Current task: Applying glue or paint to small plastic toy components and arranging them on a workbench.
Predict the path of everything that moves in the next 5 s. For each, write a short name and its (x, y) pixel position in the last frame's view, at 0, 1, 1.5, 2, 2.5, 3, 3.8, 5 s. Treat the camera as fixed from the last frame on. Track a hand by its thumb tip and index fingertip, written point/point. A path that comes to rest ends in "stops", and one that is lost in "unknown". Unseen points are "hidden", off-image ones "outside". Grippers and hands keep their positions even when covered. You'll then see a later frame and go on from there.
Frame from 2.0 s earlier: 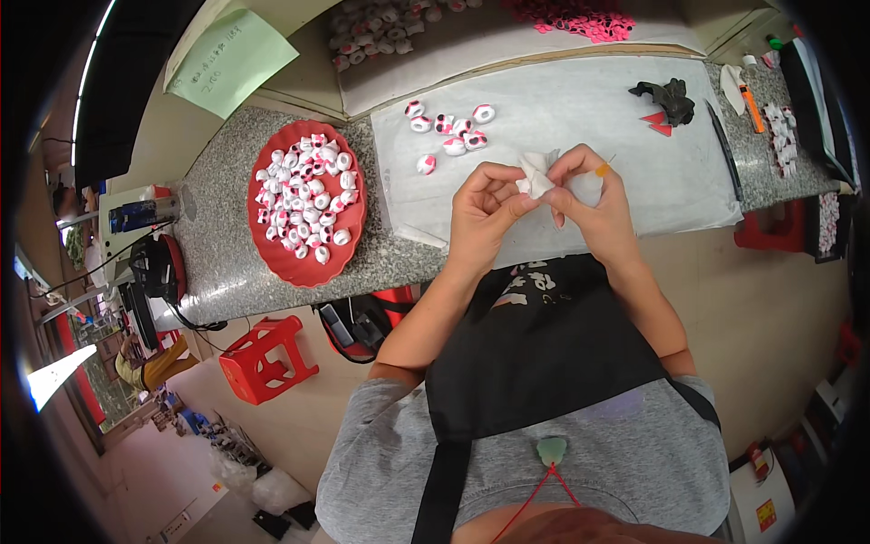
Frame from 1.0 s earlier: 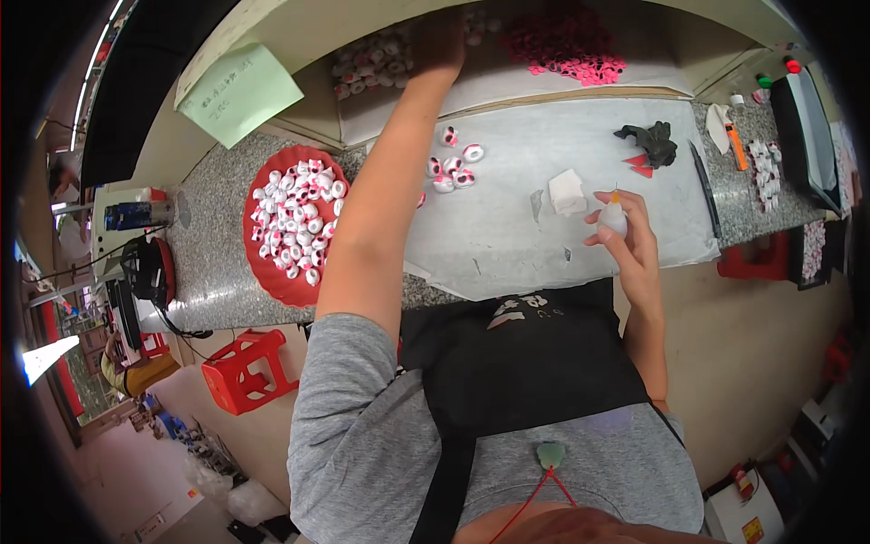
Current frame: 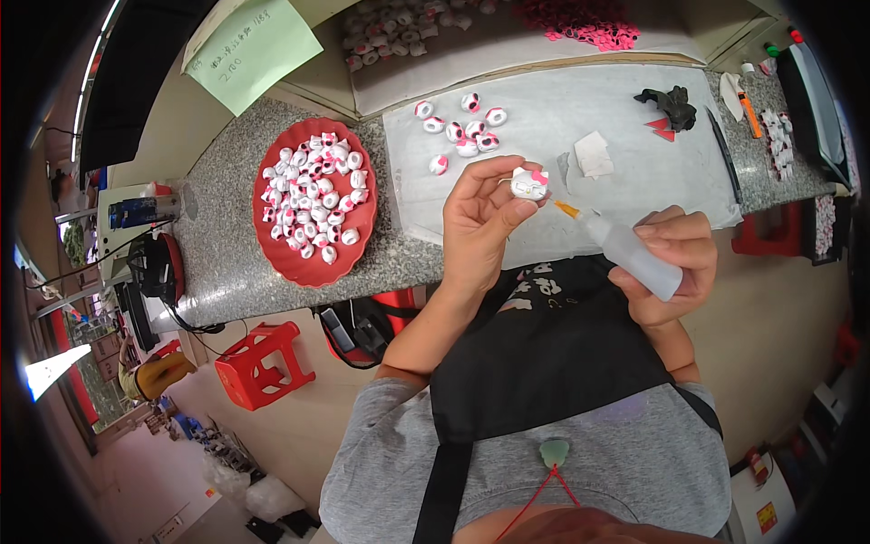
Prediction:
glue bottle with orange nozzle: (631, 253) (628, 256) (624, 257) (626, 244) (598, 56) (594, 90) (627, 189) (606, 210)
white and pink toy head: (530, 184) (534, 189) (541, 192) (537, 187) (445, 157) (498, 156) (535, 178) (559, 215)
tiny pink toy sunglasses: hidden hidden hidden hidden hidden (554, 91) (572, 199) (561, 225)
left hand: (533, 204)/(516, 160) (537, 209)/(523, 165) (547, 217)/(531, 170) (540, 210)/(531, 171) (451, 171)/(426, 139) (497, 170)/(481, 137) (540, 198)/(529, 159) (550, 231)/(553, 202)
right hand: (606, 279)/(656, 245) (602, 275)/(649, 251) (595, 276)/(644, 252) (595, 260)/(639, 234) (580, 69)/(581, 54) (566, 100)/(570, 91) (588, 199)/(592, 197) (564, 231)/(559, 197)

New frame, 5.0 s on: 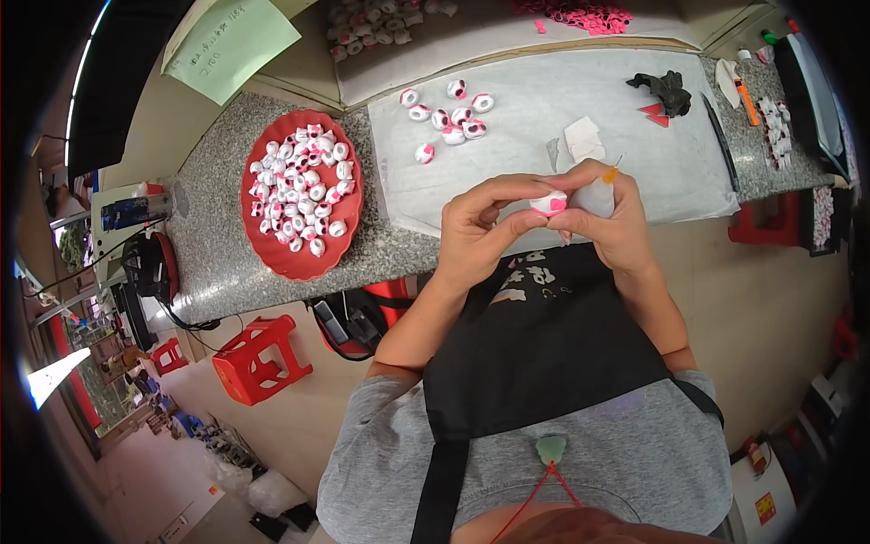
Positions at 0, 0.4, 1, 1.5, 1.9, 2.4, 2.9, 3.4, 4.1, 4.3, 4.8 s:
glue bottle with orange nozzle: (595, 197) (596, 199) (597, 197) (596, 187) (601, 162) (611, 174) (609, 174) (612, 179) (649, 184) (637, 169) (626, 170)
white and pink toy head: (548, 203) (550, 206) (550, 202) (557, 191) (348, 193) (345, 190) hidden hidden hidden hidden hidden
handful of toy heads with sunglasses: (453, 124) (453, 124) (453, 124) (453, 124) (453, 124) (461, 115) (333, 151) hidden hidden hidden hidden
white and pink toy head: (408, 98) (408, 98) (408, 98) (408, 98) (408, 98) (408, 98) (408, 98) (380, 118) hidden hidden hidden
bunch of white toy heads: hidden hidden hidden hidden hidden hidden hidden hidden outside (476, 26) (474, 71)
left hand: (538, 219)/(540, 189) (541, 223)/(544, 195) (541, 215)/(543, 189) (543, 204)/(547, 181) (363, 198)/(344, 179) (498, 120)/(479, 95) (360, 143)/(338, 134) (382, 127)/(374, 115) outside (485, 8)/(473, 5) outside
right hand: (552, 219)/(546, 185) (555, 225)/(552, 191) (558, 218)/(552, 185) (558, 205)/(550, 179) (571, 169)/(559, 136) (587, 179)/(578, 158) (582, 177)/(574, 158) (586, 184)/(577, 163) (635, 190)/(638, 153) (625, 177)/(626, 142) (613, 177)/(612, 145)

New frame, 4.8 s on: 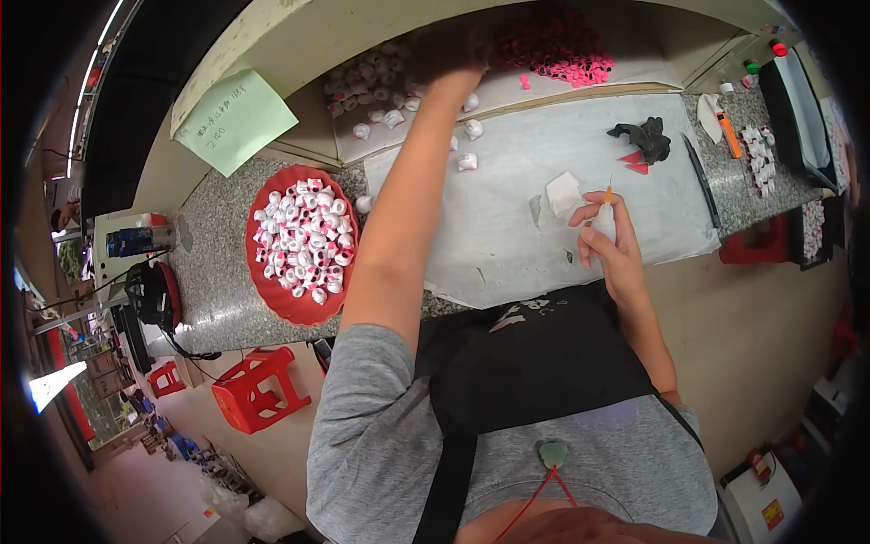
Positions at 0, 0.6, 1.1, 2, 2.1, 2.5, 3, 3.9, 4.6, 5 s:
glue bottle with orange nozzle: (604, 223) (580, 223) (560, 204) (583, 195) (585, 193) (617, 196) (620, 205) (605, 221) (621, 231) (591, 278)
folded white tissue: (564, 193) (564, 193) (571, 177) (588, 168) stops
bunch of white toy heads: (465, 122) (458, 151) (463, 153) stops
pile of white toy heads: (370, 84) (370, 84) (370, 84) (403, 77) (410, 75) (415, 84) stops
left hand: (489, 50)/(479, 37) (366, 206)/(367, 193) (444, 185)/(435, 157) (373, 53)/(359, 42) (383, 55)/(375, 44) (523, 30)/(514, 11) (567, 30)/(548, 13) (537, 88)/(541, 69) (495, 226)/(489, 190) (511, 238)/(498, 195)
right hand: (590, 231)/(591, 199) (564, 236)/(559, 210) (548, 217)/(540, 194) (563, 204)/(558, 178) (568, 203)/(564, 176) (597, 202)/(598, 179) (602, 210)/(602, 186) (595, 230)/(602, 205) (612, 241)/(639, 209) (559, 300)/(607, 267)

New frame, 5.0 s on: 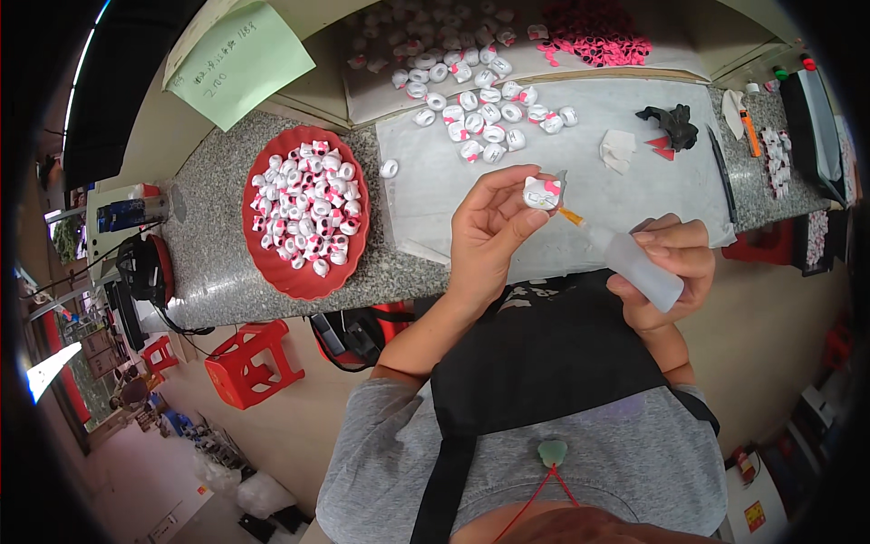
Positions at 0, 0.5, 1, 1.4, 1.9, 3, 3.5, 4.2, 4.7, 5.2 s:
glue bottle with orange nozzle: (635, 264) (634, 271) (632, 271) (628, 269) (638, 201) (605, 176) (611, 211) (622, 214) (611, 226) (612, 238)
white and pink toy head: (542, 192) (540, 192) (548, 195) (548, 201) (494, 173) (556, 188) (543, 194) (552, 202) (559, 220) (565, 236)
tiny pink toy sunglasses: hidden hidden hidden hidden hidden hidden (573, 192) (562, 218) (559, 232) (566, 247)
left hand: (545, 215)/(531, 167) (543, 213)/(529, 168) (550, 217)/(538, 172) (553, 225)/(542, 180) (508, 196)/(494, 156) (560, 209)/(550, 168) (547, 213)/(536, 171) (548, 220)/(550, 187) (553, 239)/(557, 203) (553, 248)/(560, 227)
right hand: (597, 285)/(653, 253) (600, 292)/(652, 259) (601, 286)/(651, 261) (594, 286)/(646, 259) (616, 207)/(648, 183) (570, 177)/(563, 147) (580, 203)/(576, 177) (578, 221)/(584, 211) (571, 238)/(574, 203) (569, 250)/(564, 220)

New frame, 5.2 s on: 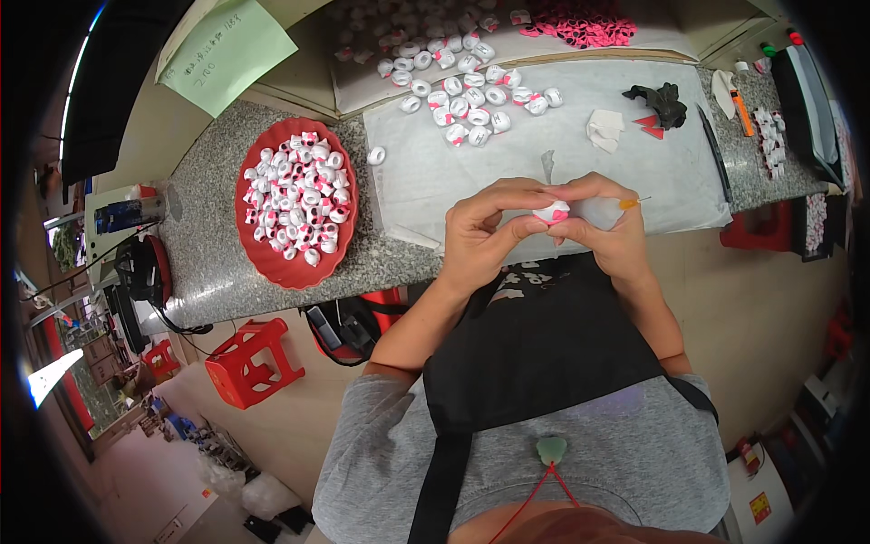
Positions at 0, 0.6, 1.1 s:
glue bottle with orange nozzle: (600, 211) (601, 204) (557, 189)
left hand: (539, 223)/(545, 201) (542, 221)/(542, 188) (371, 190)/(354, 173)
right hand: (555, 225)/(548, 194) (555, 218)/(548, 186) (525, 202)/(517, 140)

